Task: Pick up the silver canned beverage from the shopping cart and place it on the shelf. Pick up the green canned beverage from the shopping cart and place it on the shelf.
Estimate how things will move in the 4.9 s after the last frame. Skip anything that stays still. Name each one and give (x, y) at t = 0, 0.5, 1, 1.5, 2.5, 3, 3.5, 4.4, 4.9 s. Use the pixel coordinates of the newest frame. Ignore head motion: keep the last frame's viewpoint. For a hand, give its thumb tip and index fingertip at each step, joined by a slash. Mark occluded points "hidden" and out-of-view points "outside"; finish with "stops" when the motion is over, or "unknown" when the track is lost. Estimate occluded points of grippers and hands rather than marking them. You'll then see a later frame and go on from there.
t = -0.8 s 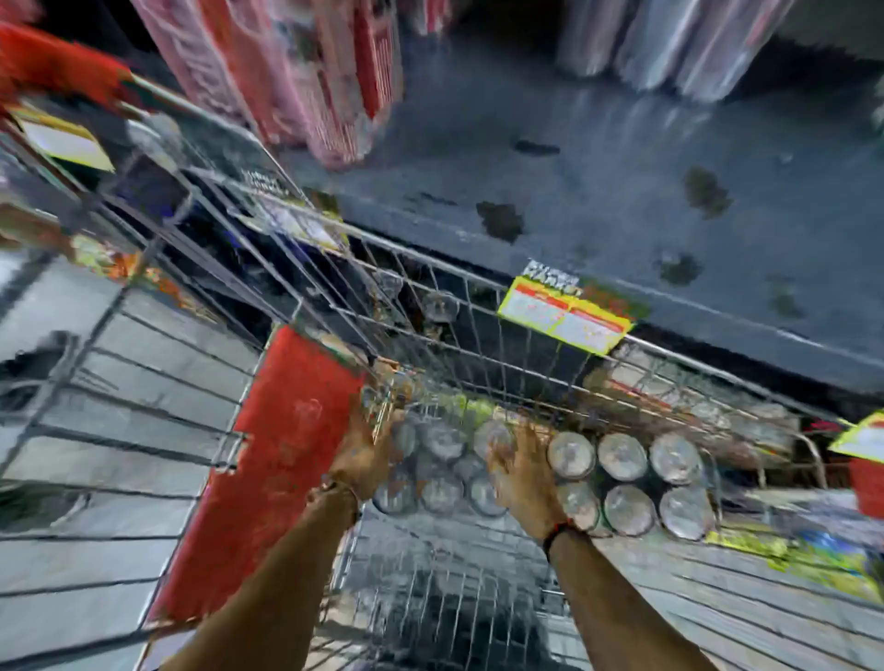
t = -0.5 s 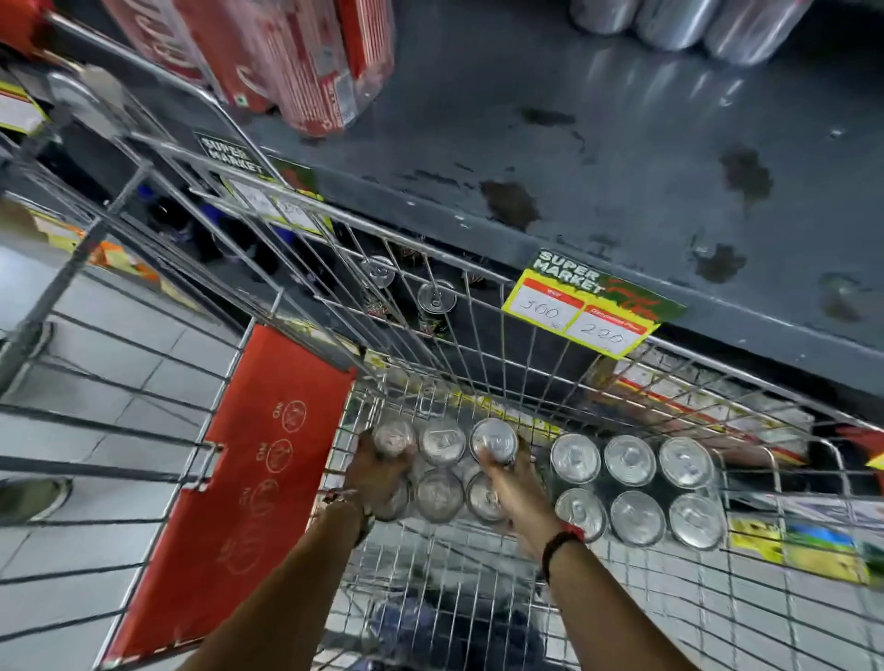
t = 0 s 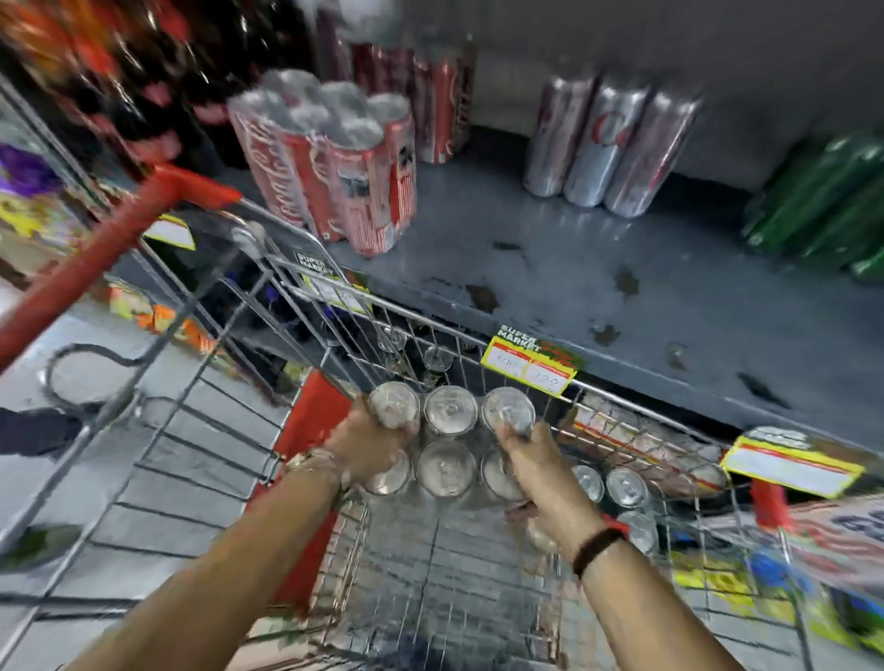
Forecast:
silver Diet Coke six-pack: (449, 445) (511, 254) (558, 215) (555, 208) stops
green can six-pack: (615, 509) (615, 509) (615, 509) (615, 509) (594, 481) (873, 293) (866, 279) outside (883, 331)
left hand: (415, 421)/(387, 405) (477, 216)/(455, 213) (542, 147)/(550, 148) (540, 439)/(520, 422) (552, 454)/(523, 435) (823, 224)/(788, 233) (846, 201)/(785, 220) (768, 390)/(742, 325) (767, 391)/(734, 332)
right hand: (493, 413)/(516, 415) (592, 167)/(590, 210) (640, 150)/(621, 171) (636, 490)/(654, 473) (658, 447)/(649, 442) outside outside (856, 427)/outside (858, 421)/outside

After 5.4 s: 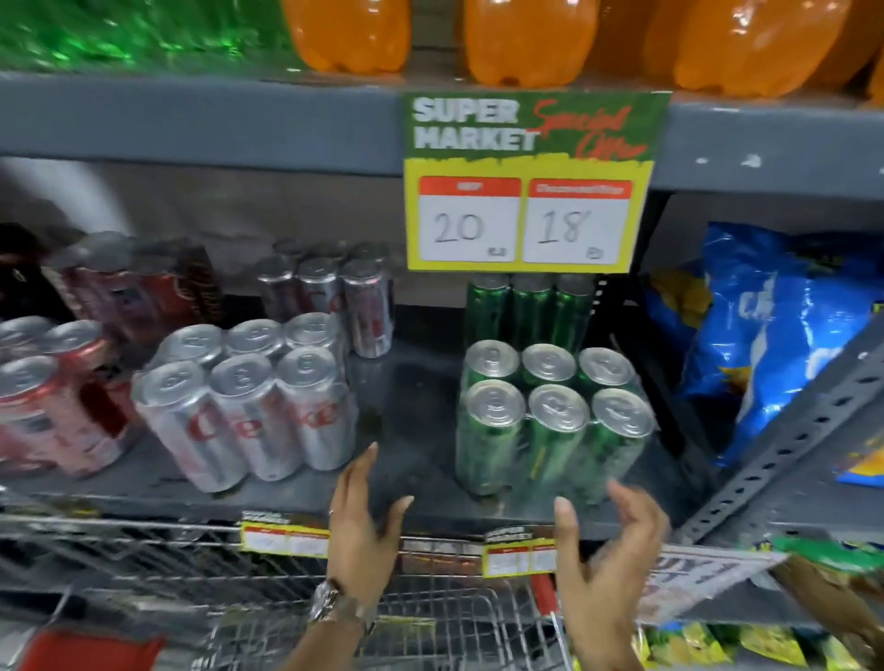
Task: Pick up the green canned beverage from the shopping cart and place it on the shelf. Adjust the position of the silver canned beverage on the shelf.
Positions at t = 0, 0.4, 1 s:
silver Diet Coke six-pack: (249, 398) (259, 398) (287, 401)
left hand: (407, 497)/(376, 444) (240, 470)/(193, 447) (254, 486)/(229, 434)
right hand: (561, 497)/(596, 467) (299, 468)/(351, 405) (299, 487)/(355, 438)

